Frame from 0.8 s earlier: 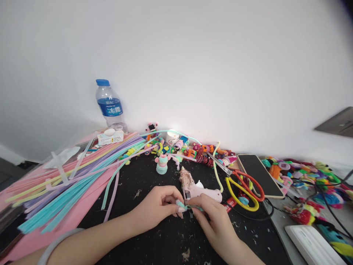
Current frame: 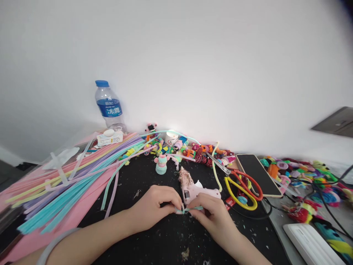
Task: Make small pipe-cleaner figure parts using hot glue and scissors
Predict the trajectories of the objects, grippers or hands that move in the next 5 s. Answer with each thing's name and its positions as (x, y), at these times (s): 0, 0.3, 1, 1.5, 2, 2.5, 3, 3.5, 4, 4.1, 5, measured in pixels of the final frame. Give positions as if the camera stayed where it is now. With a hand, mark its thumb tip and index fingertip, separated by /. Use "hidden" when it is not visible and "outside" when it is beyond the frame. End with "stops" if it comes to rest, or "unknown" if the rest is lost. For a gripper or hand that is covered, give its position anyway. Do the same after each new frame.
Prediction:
folded mint pipe-cleaner piece: (183, 210) (185, 205) (186, 206) (185, 207) (183, 208) (185, 209) (188, 216) (187, 219) (188, 228) (188, 230) (177, 185)
left hand: (181, 210)/(183, 217) (185, 206)/(186, 197) (186, 203)/(184, 211) (186, 204)/(187, 211) (188, 207)/(185, 215) (185, 210)/(188, 214) (188, 215)/(191, 218) (184, 220)/(188, 230) (187, 227)/(191, 237) (188, 227)/(192, 238) (175, 185)/(176, 185)
right hand: (189, 209)/(188, 212) (195, 207)/(194, 212) (192, 214)/(190, 213) (194, 210)/(188, 211) (194, 213)/(190, 223) (193, 212)/(190, 221) (193, 210)/(193, 223) (192, 210)/(192, 226) (190, 213)/(195, 229) (189, 212)/(195, 228) (205, 192)/(204, 180)

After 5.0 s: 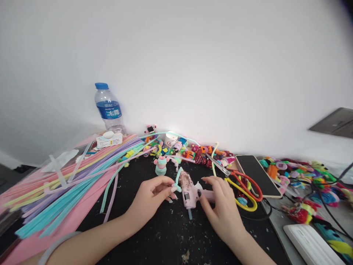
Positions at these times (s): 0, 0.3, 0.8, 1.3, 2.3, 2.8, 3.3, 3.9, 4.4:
scissors with red and yellow handles: (237, 183) (230, 177) (234, 178) (228, 190) (204, 208) (203, 208) (203, 209) (224, 182) (231, 177)
right hand: (205, 193)/(204, 181) (239, 186)/(237, 176) (242, 187)/(243, 179) (222, 190)/(233, 196) (208, 213)/(206, 207) (206, 214)/(208, 211) (207, 215)/(207, 213) (223, 185)/(227, 182) (234, 179)/(236, 171)

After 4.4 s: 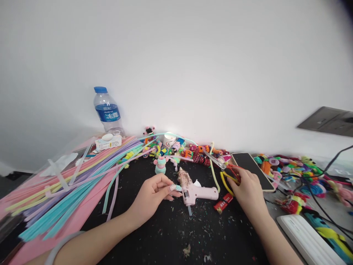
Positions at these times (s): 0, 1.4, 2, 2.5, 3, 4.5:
folded mint pipe-cleaner piece: (178, 188) (156, 164) stops
left hand: (176, 185)/(172, 189) (152, 164)/(152, 162) (151, 168)/(152, 167) (152, 167)/(154, 163) (154, 168)/(155, 163) (155, 166)/(156, 162)
right hand: (230, 176)/(232, 168) (163, 166)/(155, 158) (164, 166)/(156, 158) (164, 166)/(156, 159) (163, 166)/(157, 157) (162, 165)/(159, 158)

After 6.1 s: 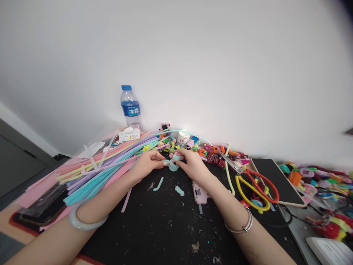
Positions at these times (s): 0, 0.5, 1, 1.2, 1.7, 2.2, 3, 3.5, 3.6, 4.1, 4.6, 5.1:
folded mint pipe-cleaner piece: (168, 162) (168, 162) (167, 162) (167, 162) (167, 162) (167, 161) (166, 162) (166, 163) (166, 163) (159, 148) (174, 164) (176, 167)
folded mint pipe-cleaner piece: (180, 191) (180, 191) (179, 189) (184, 170) (187, 164) (182, 163) (182, 164) (181, 164) (181, 164) (184, 169) (177, 187) (177, 187)
left hand: (168, 163)/(164, 161) (169, 163)/(165, 161) (170, 163)/(165, 161) (169, 163)/(165, 160) (168, 163)/(166, 161) (169, 163)/(166, 161) (168, 165)/(167, 160) (167, 165)/(165, 162) (168, 166)/(166, 163) (162, 149)/(158, 148) (173, 163)/(172, 163) (174, 168)/(174, 169)
right hand: (176, 161)/(173, 155) (178, 160)/(176, 150) (184, 190)/(179, 192) (190, 174)/(186, 173) (191, 158)/(189, 159) (189, 164)/(181, 161) (190, 163)/(184, 164) (188, 163)/(183, 165) (189, 163)/(183, 165) (191, 167)/(184, 169) (181, 165)/(179, 162) (180, 165)/(181, 172)

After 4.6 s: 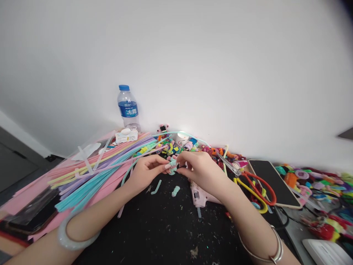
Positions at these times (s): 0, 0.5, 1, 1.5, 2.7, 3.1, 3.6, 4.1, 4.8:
left hand: (171, 165)/(170, 166) (173, 171)/(173, 172) (173, 170)/(173, 172) (174, 173)/(174, 174) (171, 167)/(169, 175) (171, 167)/(169, 177) (175, 172)/(167, 184) (172, 167)/(169, 181) (162, 164)/(163, 173)
right hand: (179, 168)/(178, 165) (179, 168)/(180, 175) (178, 168)/(179, 176) (176, 176)/(179, 176) (172, 172)/(177, 175) (175, 173)/(181, 179) (173, 178)/(181, 184) (170, 172)/(176, 183) (163, 175)/(163, 180)

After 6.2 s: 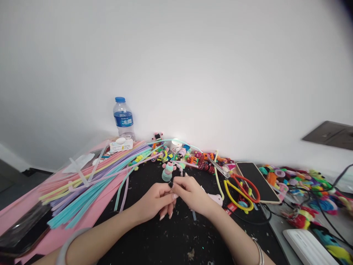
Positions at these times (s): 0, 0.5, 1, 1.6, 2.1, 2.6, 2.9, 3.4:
folded mint pipe-cleaner piece: (172, 184) (176, 195) (171, 202) (166, 210) (168, 194) (171, 197) stops
left hand: (180, 194)/(175, 204) (166, 176)/(165, 164) (167, 178)/(168, 170) (168, 177)/(165, 171) (168, 176)/(166, 169) (168, 173)/(167, 164) (166, 176)/(167, 167) (158, 191)/(154, 195)
right hand: (173, 184)/(181, 196) (177, 193)/(177, 195) (177, 198)/(167, 188) (161, 219)/(163, 199) (166, 209)/(162, 209) (173, 205)/(167, 208) (180, 199)/(174, 201) (187, 194)/(183, 196)

